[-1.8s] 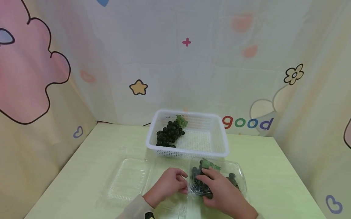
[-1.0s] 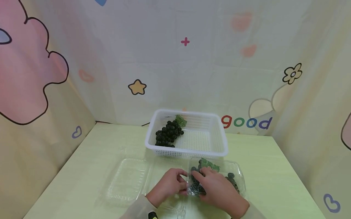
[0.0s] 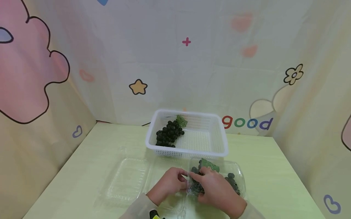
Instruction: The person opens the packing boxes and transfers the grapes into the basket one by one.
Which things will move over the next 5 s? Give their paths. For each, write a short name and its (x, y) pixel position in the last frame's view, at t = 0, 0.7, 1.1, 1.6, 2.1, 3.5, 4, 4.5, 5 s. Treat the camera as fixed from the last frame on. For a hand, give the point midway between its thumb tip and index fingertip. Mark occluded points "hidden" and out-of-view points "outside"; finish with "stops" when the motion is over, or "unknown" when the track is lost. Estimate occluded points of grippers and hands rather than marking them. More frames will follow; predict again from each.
clear plastic clamshell box: (217, 179) (217, 180) (217, 179) (215, 179) (214, 179) (215, 179) (217, 181) (223, 181) (229, 180)
bunch of dark grapes with a leaf: (203, 175) (203, 175) (203, 175) (203, 175) (203, 175) (212, 182) (214, 183) (219, 183) (228, 183)
left hand: (191, 176) (189, 176) (189, 176) (189, 176) (189, 176) (193, 181) (195, 184) (202, 186) (212, 186)
right hand: (196, 179) (196, 178) (204, 182) (223, 184) (224, 183) (230, 176) (234, 175) (240, 171) (245, 167)

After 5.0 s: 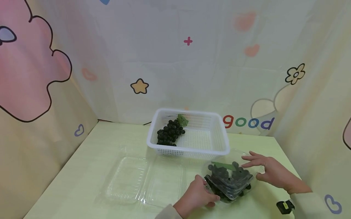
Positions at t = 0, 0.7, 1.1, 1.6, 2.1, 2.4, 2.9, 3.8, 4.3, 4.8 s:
clear plastic clamshell box: (230, 179) (231, 178) (231, 177) (235, 174) (234, 172) (235, 171) (243, 169) (251, 164) (252, 160) (249, 168)
bunch of dark grapes with a leaf: (228, 182) (228, 181) (230, 180) (233, 177) (234, 176) (234, 175) (241, 174) (249, 172) (248, 173) (241, 180)
left hand: (212, 185) (215, 186) (214, 183) (214, 176) (215, 177) (216, 175) (221, 171) (229, 167) (224, 162) (215, 162)
right hand: (246, 166) (245, 164) (245, 163) (249, 158) (249, 156) (251, 156) (259, 151) (269, 140) (272, 134) (269, 142)

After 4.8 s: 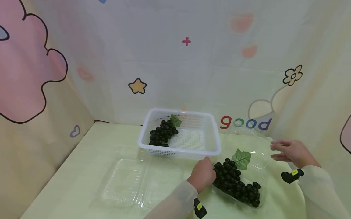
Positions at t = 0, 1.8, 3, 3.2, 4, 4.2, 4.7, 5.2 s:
clear plastic clamshell box: (243, 171) (237, 182) (227, 189) (224, 191) stops
bunch of dark grapes with a leaf: (234, 182) (225, 186) (212, 189) (209, 188) (204, 186) stops
left hand: (209, 164) (201, 170) (193, 168) (191, 169) (188, 170) stops
right hand: (265, 144) (255, 159) (228, 175) (226, 177) (224, 171) (220, 171) (211, 176) (204, 171)

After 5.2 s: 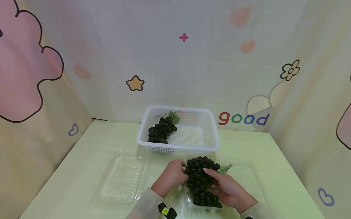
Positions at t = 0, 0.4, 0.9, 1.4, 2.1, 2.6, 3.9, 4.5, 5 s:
bunch of dark grapes with a leaf: (202, 180) (201, 178) (202, 178) (201, 177) (202, 177) (202, 176) (206, 170) (211, 150) (210, 122)
right hand: (203, 167) (203, 166) (201, 164) (197, 165) (198, 164) (199, 164) (203, 160) (209, 139) (210, 111)

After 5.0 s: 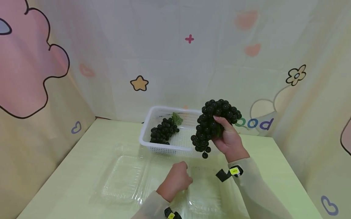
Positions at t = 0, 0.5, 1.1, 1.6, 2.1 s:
bunch of dark grapes with a leaf: (213, 124) (206, 112) (197, 125) (194, 130) (192, 132)
right hand: (213, 113) (205, 104) (198, 117) (196, 122) (194, 126)

